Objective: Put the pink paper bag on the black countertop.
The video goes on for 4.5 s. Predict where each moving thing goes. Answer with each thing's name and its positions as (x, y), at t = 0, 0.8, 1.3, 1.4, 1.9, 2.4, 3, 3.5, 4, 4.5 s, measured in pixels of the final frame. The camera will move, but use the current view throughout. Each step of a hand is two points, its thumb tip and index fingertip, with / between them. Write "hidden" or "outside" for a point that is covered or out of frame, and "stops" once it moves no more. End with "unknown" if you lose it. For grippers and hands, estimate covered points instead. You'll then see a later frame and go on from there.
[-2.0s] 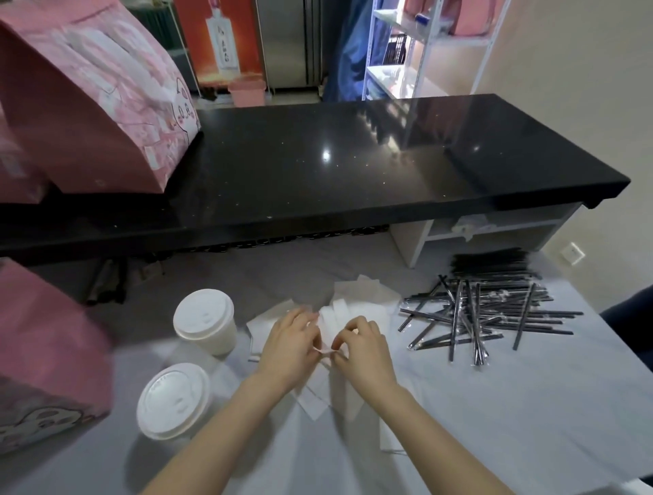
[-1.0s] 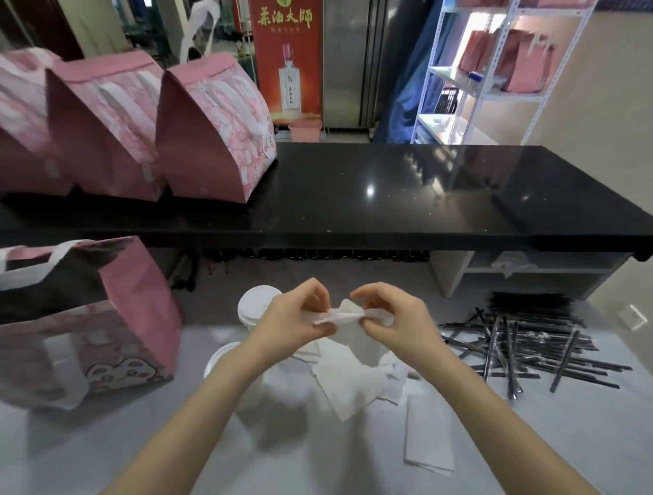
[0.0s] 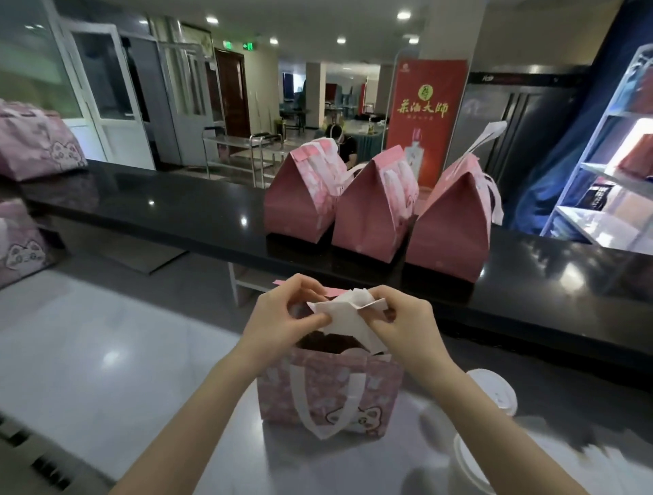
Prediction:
pink paper bag with white handles: (329, 383) (329, 374) (309, 360) stops
white tissue: (349, 316) (326, 343) stops
black wrapped straws: hidden hidden hidden hidden outside outside outside outside outside (576, 400)
left hand: (332, 317)/(326, 299) (312, 347)/(311, 275) (406, 307)/(405, 282) (466, 329)/(473, 314) outside outside outside outside outside (542, 397)/(551, 384)
right hand: (362, 309)/(358, 306) (317, 352)/(323, 337) (463, 343)/(456, 335) (522, 366)/(513, 358) outside outside outside outside outside (582, 403)/(569, 390)

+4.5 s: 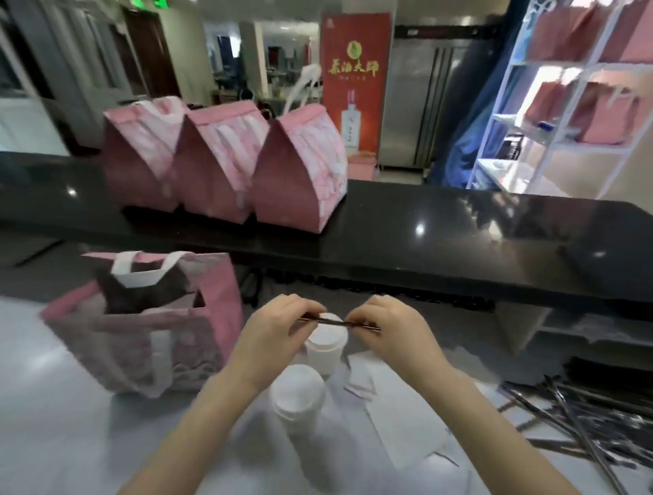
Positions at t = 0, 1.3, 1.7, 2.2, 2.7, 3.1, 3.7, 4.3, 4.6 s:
pink paper bag with white handles: (153, 325) (158, 337) (163, 334) (178, 329) (178, 335) (177, 336) (178, 339) stops
left hand: (313, 325)/(321, 313) (83, 312)/(77, 250) (89, 327)/(96, 243) (109, 289)/(120, 241) (107, 289)/(101, 274) (99, 287)/(100, 283) (104, 290)/(90, 284) (131, 286)/(144, 269) (127, 294)/(145, 280)
right hand: (350, 325)/(344, 316) (149, 286)/(146, 263) (165, 276)/(171, 242) (167, 304)/(189, 248) (193, 293)/(187, 272) (201, 292)/(188, 285) (207, 286)/(193, 278) (154, 286)/(168, 272) (140, 297)/(155, 286)

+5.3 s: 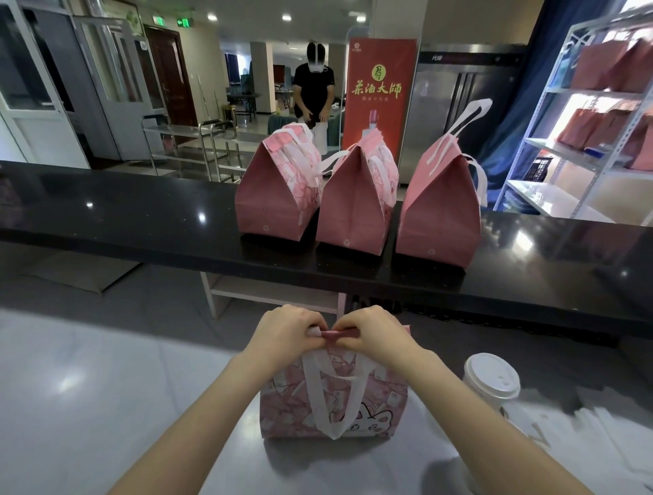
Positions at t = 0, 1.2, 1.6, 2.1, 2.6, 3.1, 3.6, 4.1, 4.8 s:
pink paper bag with white handles: (335, 383) (286, 383) (253, 389) (236, 388) (135, 336) (147, 217) (193, 210) (220, 193) (224, 183)
left hand: (334, 335)/(325, 327) (227, 366)/(225, 366) (239, 411)/(229, 399) (230, 478)/(186, 424) (77, 430)/(15, 376) (77, 278)/(33, 218) (139, 248)/(120, 198) (155, 222)/(148, 176) (109, 226)/(100, 197)
right hand: (334, 338)/(331, 335) (339, 337)/(338, 302) (262, 457)/(267, 392) (247, 482)/(261, 393) (123, 427)/(120, 346) (126, 280)/(113, 208) (170, 246)/(168, 188) (196, 223)/(196, 176) (145, 224)/(152, 192)

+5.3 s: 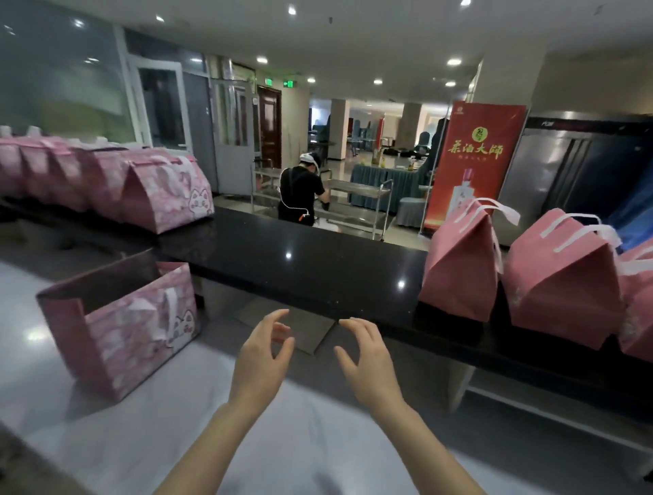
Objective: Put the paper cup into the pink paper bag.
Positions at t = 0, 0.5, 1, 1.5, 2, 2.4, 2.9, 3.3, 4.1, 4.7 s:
pink paper bag with white handles: (124, 325) (124, 325) (117, 327) (137, 330) (272, 421) outside outside outside outside outside
left hand: (290, 341)/(288, 314) (129, 316)/(126, 299) (73, 298)/(70, 281) (100, 314)/(84, 278) (255, 402)/(234, 340) outside/(478, 445) outside outside outside outside
right hand: (336, 347)/(338, 319) (173, 329)/(181, 306) (94, 287)/(128, 274) (143, 312)/(144, 303) (306, 411)/(308, 390) outside outside outside outside outside

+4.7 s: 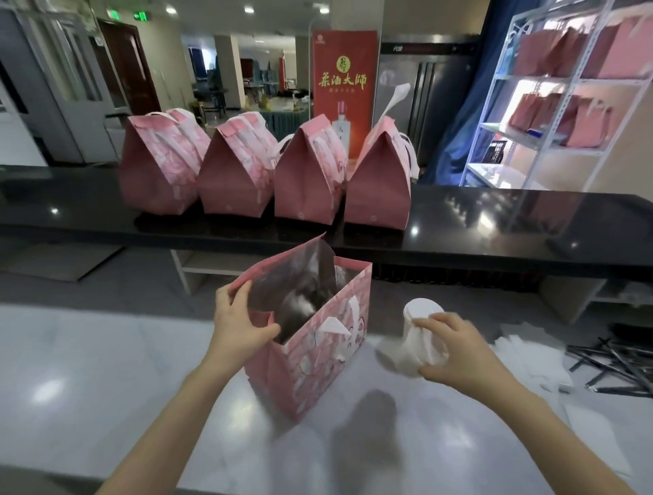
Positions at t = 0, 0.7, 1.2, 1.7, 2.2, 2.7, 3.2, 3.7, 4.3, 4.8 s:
pink paper bag with white handles: (306, 327) (314, 331) (313, 332) (315, 334) (311, 331) (306, 322) (297, 328) (303, 325) (309, 326) (320, 326)
white lidded paper cup: (423, 349) (290, 332) (270, 349) (269, 350) (266, 346) (287, 340) stops
white lidded paper cup: (421, 311) (421, 311) (421, 311) (421, 311) (421, 311) (421, 311) (417, 325) (423, 305) (324, 294) (319, 323)
left hand: (274, 324)/(251, 280) (247, 343)/(245, 271) (234, 347)/(236, 274) (226, 346)/(232, 271) (233, 342)/(227, 267) (273, 336)/(262, 273) (281, 345)/(271, 278) (286, 336)/(277, 271) (277, 339)/(275, 275) (262, 336)/(261, 269)
right hand: (421, 371)/(412, 321) (284, 351)/(274, 301) (266, 363)/(252, 323) (271, 362)/(251, 328) (259, 357)/(239, 319) (407, 326)/(403, 310) (409, 330)/(405, 296) (424, 322)/(418, 288) (329, 316)/(306, 281) (324, 332)/(303, 303)

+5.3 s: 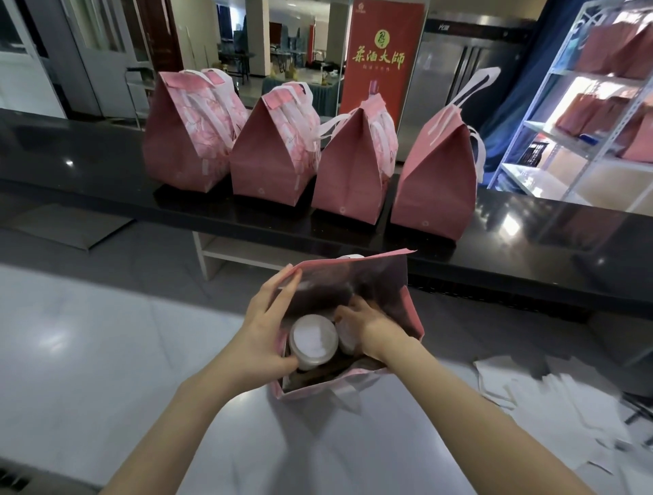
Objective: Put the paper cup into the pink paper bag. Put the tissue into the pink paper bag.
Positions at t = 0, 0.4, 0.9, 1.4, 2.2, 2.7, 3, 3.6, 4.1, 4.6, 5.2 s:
pink paper bag with white handles: (345, 327) (346, 325) (339, 321) (344, 322) (317, 322) (317, 322) (317, 322) (317, 322) (317, 322) (317, 322) (333, 336)
white tissue: hidden hidden hidden hidden (539, 402) (539, 402) (549, 399) (530, 401) (503, 387) (443, 293) (321, 281)
left hand: (292, 354)/(302, 270) (306, 343)/(304, 266) (294, 310)/(291, 263) (331, 303)/(332, 265) (562, 416)/(568, 394) (545, 416)/(541, 393) (536, 398)/(532, 376) (551, 403)/(546, 379) (522, 384)/(527, 356) (401, 304)/(407, 283) (313, 333)/(306, 262)
right hand: (346, 339)/(335, 316) (345, 341)/(332, 313) (357, 353)/(363, 337) (381, 323)/(380, 319) (603, 419)/(597, 400) (578, 407)/(575, 392) (597, 395)/(590, 392) (580, 420)/(570, 401) (551, 398)/(554, 394) (498, 297)/(497, 286) (349, 276)/(338, 272)

